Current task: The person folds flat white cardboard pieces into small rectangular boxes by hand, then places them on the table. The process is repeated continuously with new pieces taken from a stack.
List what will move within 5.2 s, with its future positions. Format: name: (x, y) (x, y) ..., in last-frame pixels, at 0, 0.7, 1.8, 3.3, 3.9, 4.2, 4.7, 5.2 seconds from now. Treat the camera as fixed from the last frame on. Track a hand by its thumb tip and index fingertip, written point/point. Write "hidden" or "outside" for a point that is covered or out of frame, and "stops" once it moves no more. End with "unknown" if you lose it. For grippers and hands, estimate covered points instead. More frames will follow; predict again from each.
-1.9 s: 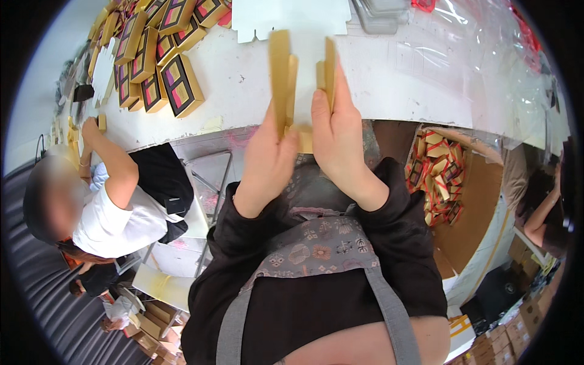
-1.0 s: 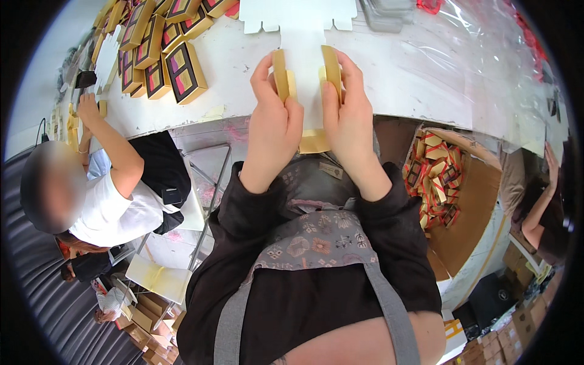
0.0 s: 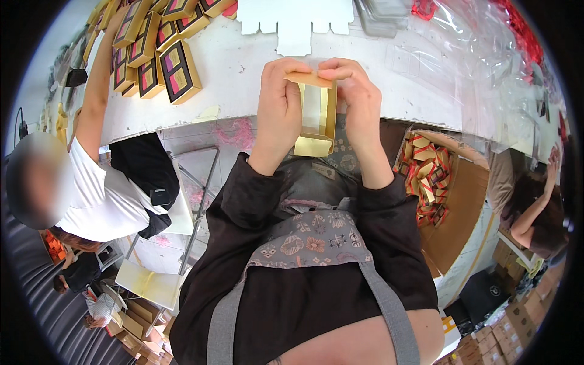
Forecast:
white and gold cardboard box: (312, 111) (306, 110) (300, 89) (307, 103) (314, 111) (309, 116) (306, 114) (158, 18)
left hand: (295, 80)/(305, 67) (307, 61)/(306, 36) (291, 92)/(266, 44) (296, 89)/(295, 63) (300, 79)/(295, 72) (308, 91)/(307, 78) (300, 74)/(295, 66) (151, 43)/(146, 39)
right hand: (331, 71)/(325, 71) (329, 69)/(331, 60) (317, 69)/(311, 52) (325, 66)/(318, 63) (321, 78)/(320, 71) (326, 79)/(324, 70) (317, 74)/(314, 67) (307, 56)/(311, 31)

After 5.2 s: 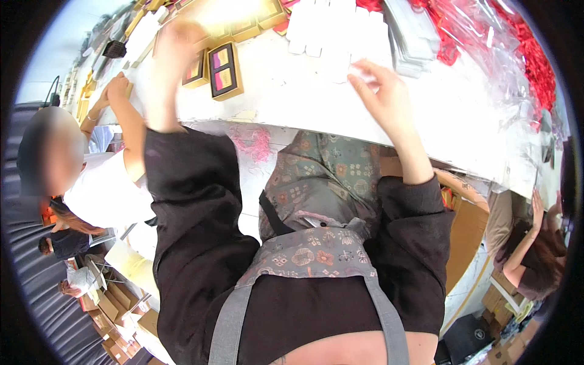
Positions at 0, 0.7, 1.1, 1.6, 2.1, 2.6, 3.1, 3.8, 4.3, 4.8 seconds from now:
white and gold cardboard box: (338, 32) (324, 54) (323, 94) (341, 97) (352, 129) (341, 119) (341, 121) (342, 128) (342, 133) (340, 140)
left hand: (208, 38)/(201, 33) (258, 72)/(282, 71) (279, 89)/(293, 84) (308, 115)/(295, 71) (336, 126)/(332, 113) (331, 124)/(321, 85) (332, 125)/(315, 79) (333, 113)/(332, 77) (332, 115)/(338, 87) (329, 114)/(345, 91)
right hand: (343, 84)/(350, 62) (358, 121)/(350, 106) (340, 161)/(333, 142) (377, 117)/(359, 93) (373, 117)/(369, 113) (350, 121)/(361, 97) (355, 117)/(356, 87) (361, 107)/(357, 85) (358, 100)/(356, 95) (359, 109)/(362, 102)

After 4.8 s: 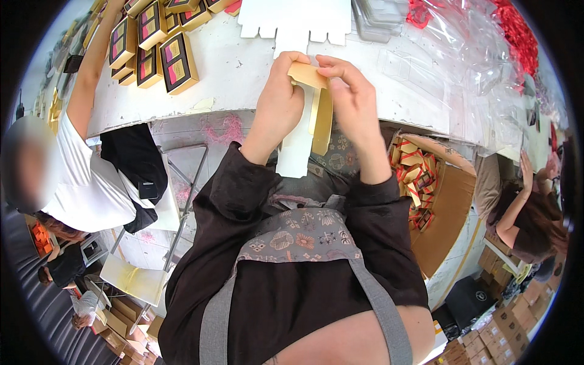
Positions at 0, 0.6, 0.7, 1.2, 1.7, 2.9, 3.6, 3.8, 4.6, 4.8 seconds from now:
white and gold cardboard box: (306, 114) (307, 119) (316, 120) (313, 110) (302, 95) (309, 106) (307, 111) (304, 113) (297, 135) (294, 125)
left hand: (292, 88)/(307, 62) (299, 89)/(308, 65) (303, 86)/(313, 68) (292, 59)/(302, 37) (283, 97)/(280, 68) (294, 87)/(294, 61) (292, 90)/(306, 60) (296, 77)/(298, 68) (286, 94)/(314, 89) (286, 76)/(316, 87)
right hand: (324, 79)/(327, 71) (318, 87)/(321, 63) (326, 83)/(326, 69) (316, 70)/(319, 50) (323, 80)/(335, 55) (319, 69)/(321, 62) (316, 80)/(316, 71) (317, 83)/(316, 76) (303, 91)/(296, 84) (308, 87)/(305, 77)

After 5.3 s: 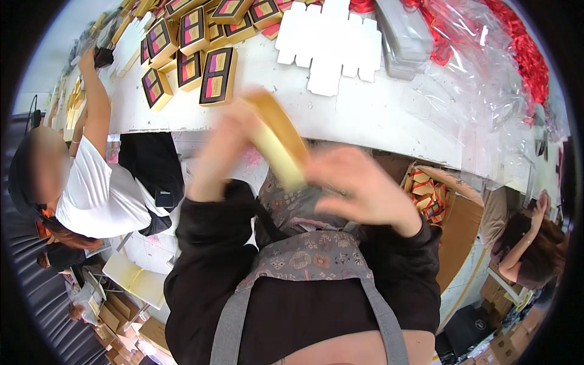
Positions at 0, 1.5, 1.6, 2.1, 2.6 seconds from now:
white and gold cardboard box: (328, 43) (322, 127) (321, 116) (343, 117) (334, 119)
left hand: (237, 105)/(255, 93) (273, 105)/(266, 79) (294, 92)/(281, 72) (320, 118)/(310, 81) (316, 109)/(307, 71)
right hand: (326, 195)/(323, 169) (348, 139)/(342, 95) (343, 152)/(333, 106) (358, 111)/(366, 99) (355, 119)/(363, 88)

